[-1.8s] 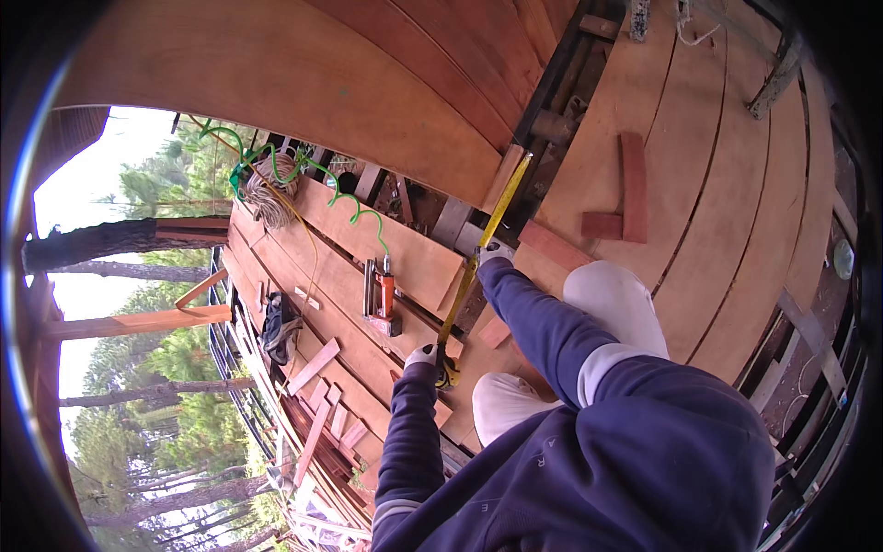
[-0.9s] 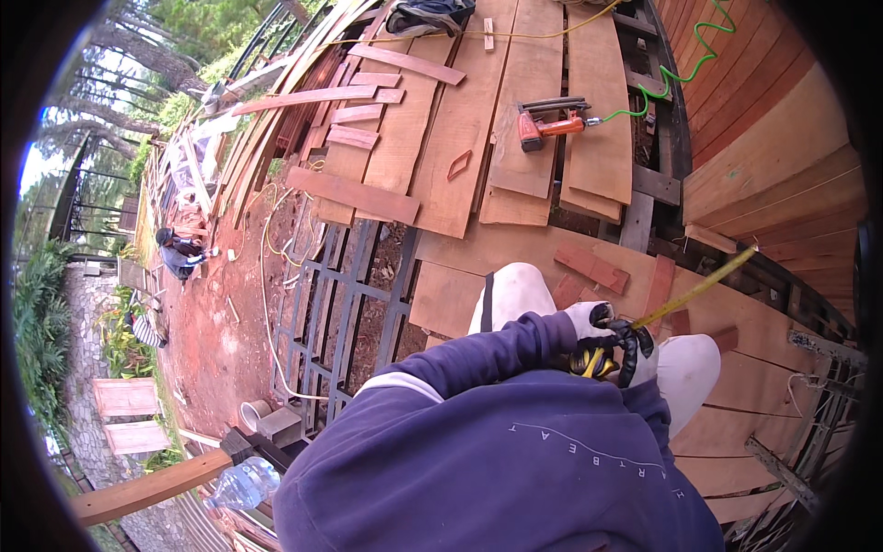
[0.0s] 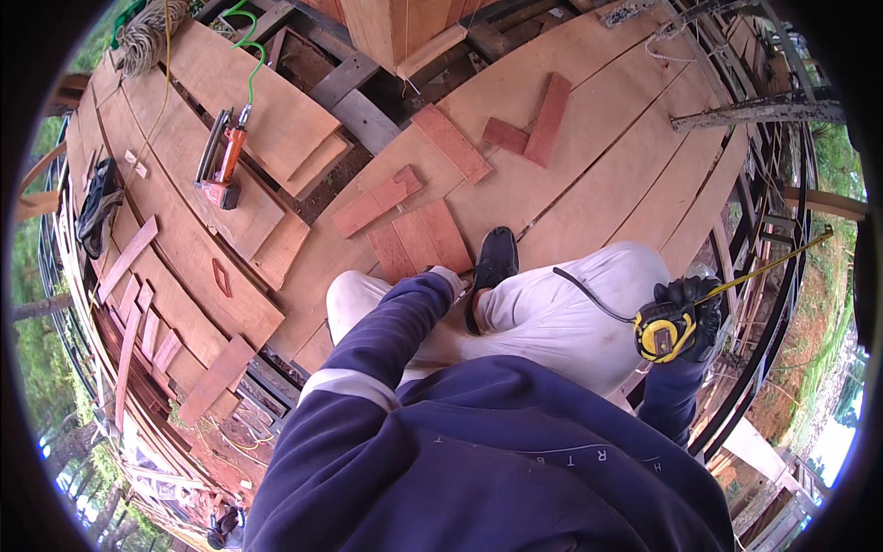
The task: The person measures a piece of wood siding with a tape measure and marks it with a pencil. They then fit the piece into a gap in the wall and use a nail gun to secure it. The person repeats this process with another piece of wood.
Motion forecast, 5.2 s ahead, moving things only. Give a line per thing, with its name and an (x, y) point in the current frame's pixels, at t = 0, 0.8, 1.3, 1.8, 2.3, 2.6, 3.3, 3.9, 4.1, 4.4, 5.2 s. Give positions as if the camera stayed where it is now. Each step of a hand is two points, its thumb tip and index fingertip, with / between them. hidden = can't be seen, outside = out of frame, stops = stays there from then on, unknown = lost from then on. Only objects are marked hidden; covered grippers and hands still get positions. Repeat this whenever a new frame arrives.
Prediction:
yellow and black tape measure: (664, 335) (656, 334) (584, 305) (494, 248) (501, 262) (507, 309) (494, 336) (488, 345) (636, 222) (509, 160) (499, 191)
short wide reddish wood piece: (418, 240) (432, 241) (430, 219) (343, 274) (333, 267) (327, 292) (379, 320) (357, 320) (344, 292) (360, 216) (389, 161)
left hand: (452, 300)/(465, 287) (441, 220)/(417, 193) (396, 211)/(397, 211) (277, 322)/(277, 309) (269, 327)/(271, 315) (275, 326)/(276, 326) (362, 332)/(355, 318) (317, 316)/(335, 292) (313, 284)/(317, 269) (337, 196)/(340, 216) (390, 223)/(363, 201)
right hand: (716, 302)/(702, 300) (714, 295)/(693, 294) (572, 267)/(561, 259) (494, 235)/(490, 222) (503, 248)/(496, 232) (482, 275)/(472, 266) (485, 342)/(468, 317) (467, 327)/(456, 318) (606, 193)/(590, 142) (493, 161)/(501, 147) (389, 191)/(388, 152)

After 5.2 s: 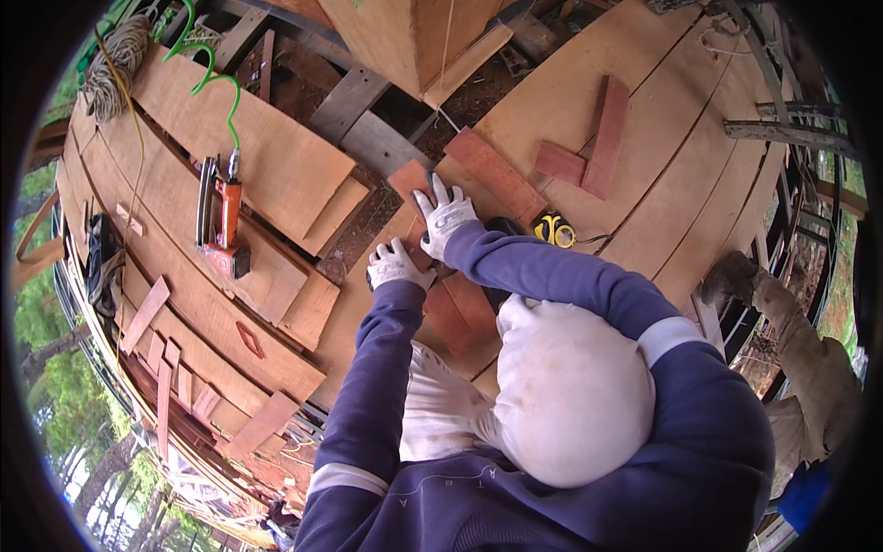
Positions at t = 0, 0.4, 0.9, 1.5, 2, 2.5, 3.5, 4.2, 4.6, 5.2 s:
yellow and black tape measure: (555, 230) (555, 230) (555, 230) (555, 230) (555, 230) (555, 230) (551, 234) (577, 181) (510, 261) (593, 303)
short wide reddish wood piece: (421, 193) (541, 149) (546, 145) (517, 153) (519, 156) (519, 156) (519, 156) (519, 156) (519, 156) (525, 162)
narrow reddish wood offcut: (417, 243) (404, 252) (417, 262) (408, 269) (412, 293) (403, 288) (427, 237) stops
left hand: (430, 271)/(396, 245) (416, 269)/(396, 269) (431, 279)/(412, 282) (426, 283)/(407, 288) (432, 298)/(398, 306) (420, 281)/(407, 287) (371, 256)/(368, 247) (451, 297)/(441, 271) (479, 254)/(482, 245) (503, 137)/(498, 127)
right hand: (426, 237)/(419, 187) (551, 186)/(555, 136) (557, 174)/(569, 130) (526, 175)/(543, 140) (472, 292)/(448, 266) (455, 268)/(448, 250) (543, 249)/(558, 204) (564, 182)/(566, 165) (501, 292)/(484, 210) (579, 290)/(572, 296)

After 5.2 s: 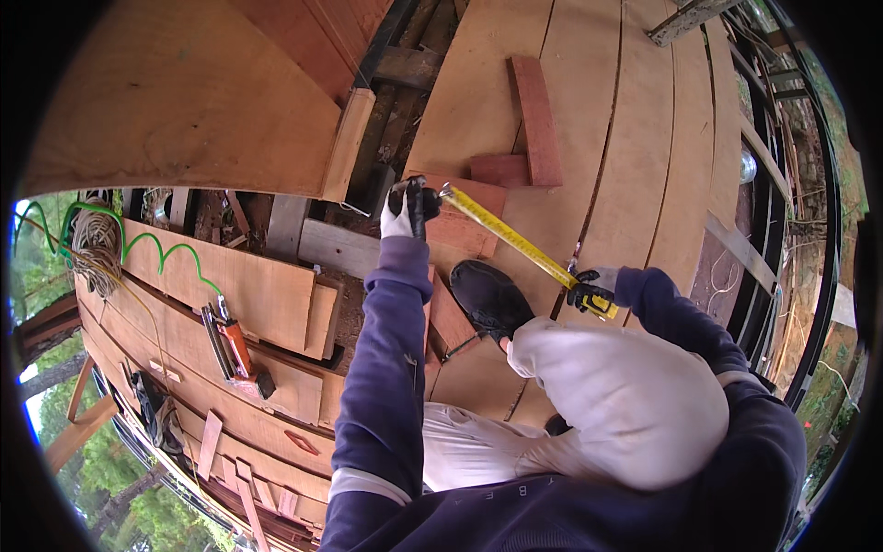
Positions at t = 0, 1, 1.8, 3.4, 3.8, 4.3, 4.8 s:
yellow and black tape measure: (593, 299) (695, 526) (521, 465) outside (526, 485) outside outside
short wide reddish wood piece: (462, 197) (247, 476) outside (501, 510) (557, 365) (430, 510) (560, 386)
left hand: (423, 189)/(417, 180) (251, 540)/(218, 463) outside/(238, 536) outside/(517, 526) (527, 452)/(505, 423) (393, 487)/(382, 469) (492, 491)/(494, 472)
right hand: (575, 292)/(571, 300) (690, 420)/(676, 405) (490, 426)/(482, 426) outside/(506, 535) (620, 317)/(601, 315) unknown

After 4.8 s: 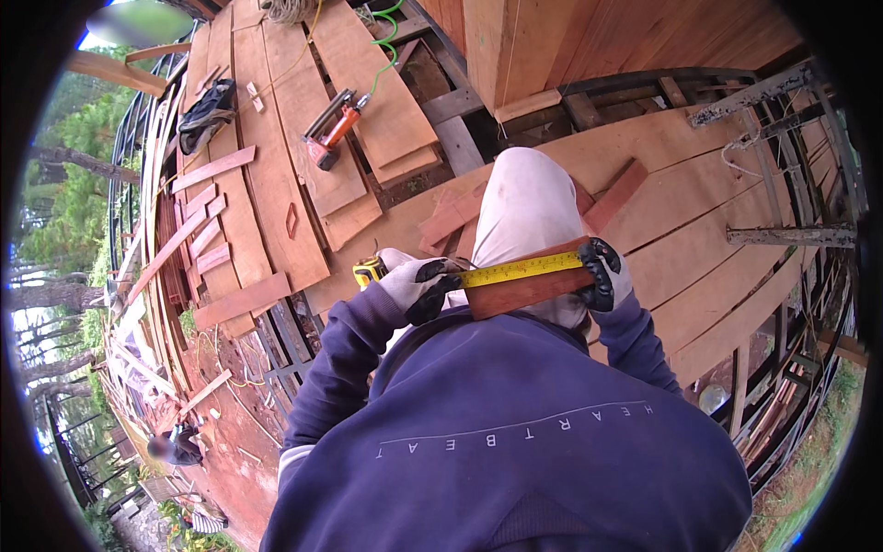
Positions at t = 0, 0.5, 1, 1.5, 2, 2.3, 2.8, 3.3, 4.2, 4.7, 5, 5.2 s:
yellow and black tape measure: (370, 273) (481, 285) (449, 252) (453, 257) (453, 254) (456, 254) (456, 253) (456, 255) (459, 258) stops
left hand: (451, 280)/(456, 279) (466, 282)/(469, 281) (461, 287)/(468, 279) (462, 297)/(473, 293) (473, 286)/(480, 287) (470, 290)/(477, 287) (466, 291)/(470, 290) (470, 295)/(477, 291) (472, 281)/(479, 284) (472, 292)/(479, 286) (468, 284)/(477, 276) (466, 287)/(475, 281)
right hand: (579, 279)/(581, 250) (583, 284)/(579, 271) (592, 290)/(594, 271) (595, 282)/(592, 260) (598, 268)/(586, 255) (609, 262)/(587, 251) (605, 267)/(594, 253) (600, 269)/(596, 261) (601, 274)/(594, 261) stops

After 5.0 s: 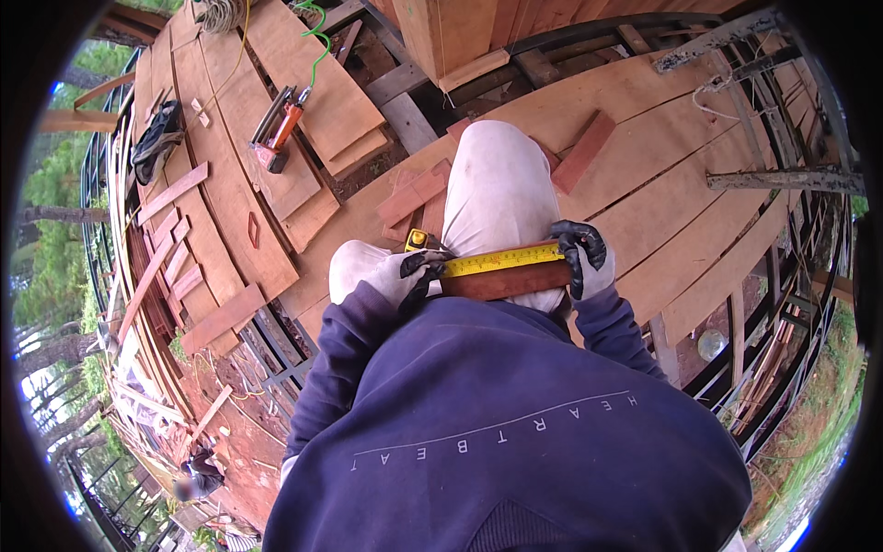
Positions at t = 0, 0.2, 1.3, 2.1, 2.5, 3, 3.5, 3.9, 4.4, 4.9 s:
small thin pencil: hidden hidden hidden hidden hidden hidden (566, 245) (580, 232) (550, 230) (545, 239)
left hand: (427, 271)/(437, 261) (427, 275)/(436, 265) (426, 281)/(434, 262) (426, 283)/(433, 272) (428, 282)/(434, 272) (428, 283)/(436, 275) (426, 283)/(434, 275) (427, 285)/(435, 276) (424, 289)/(430, 275) (418, 288)/(416, 280)
right hand: (571, 245)/(562, 230) (570, 245)/(561, 230) (571, 249)/(561, 234) (569, 248)/(562, 230) (574, 243)/(568, 220) (566, 250)/(552, 234) (581, 237)/(570, 219) (625, 206)/(600, 172) (540, 239)/(516, 241) (530, 243)/(513, 239)

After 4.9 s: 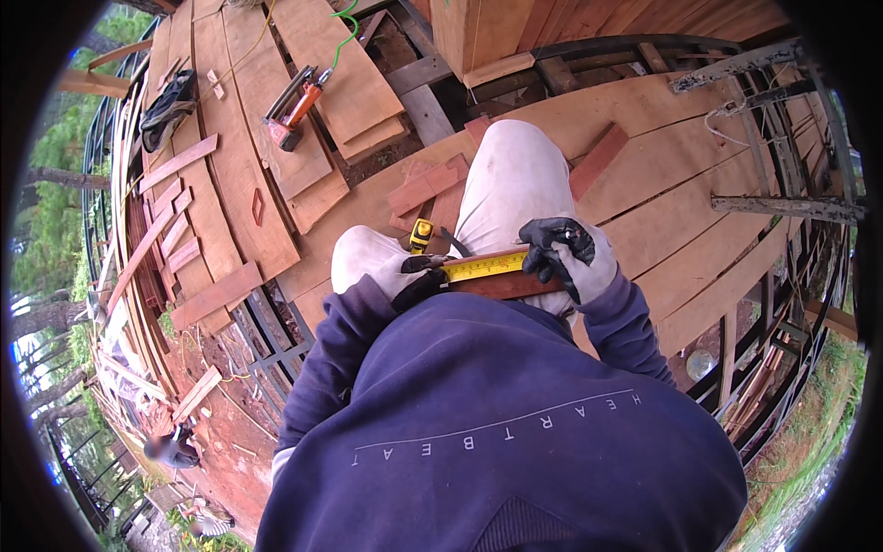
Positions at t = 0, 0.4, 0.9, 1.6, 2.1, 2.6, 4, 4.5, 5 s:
yellow and black tape measure: (421, 233) (421, 234) (421, 234) (423, 234) (426, 234) (427, 235) (430, 239) (446, 238) (437, 244)
short wide reddish wood piece: (506, 273) (507, 274) (507, 275) (507, 275) (512, 273) (512, 273) (570, 176) (509, 178) (493, 184)
small thin pencil: (564, 236) (561, 237) (562, 240) (581, 236) (603, 225) (579, 223) hidden hidden hidden
left hand: (428, 276)/(426, 268) (436, 274)/(442, 262) (436, 276)/(442, 263) (433, 276)/(441, 262) (434, 277)/(442, 264) (444, 278)/(436, 276) (410, 270)/(419, 262) (438, 238)/(449, 240) (437, 242)/(442, 244)
right hand: (551, 238)/(533, 233) (538, 249)/(531, 238) (544, 246)/(533, 241) (557, 238)/(541, 226) (595, 260)/(588, 242) (579, 259)/(567, 241) (598, 187)/(589, 182) (522, 216)/(523, 203) (506, 221)/(503, 203)

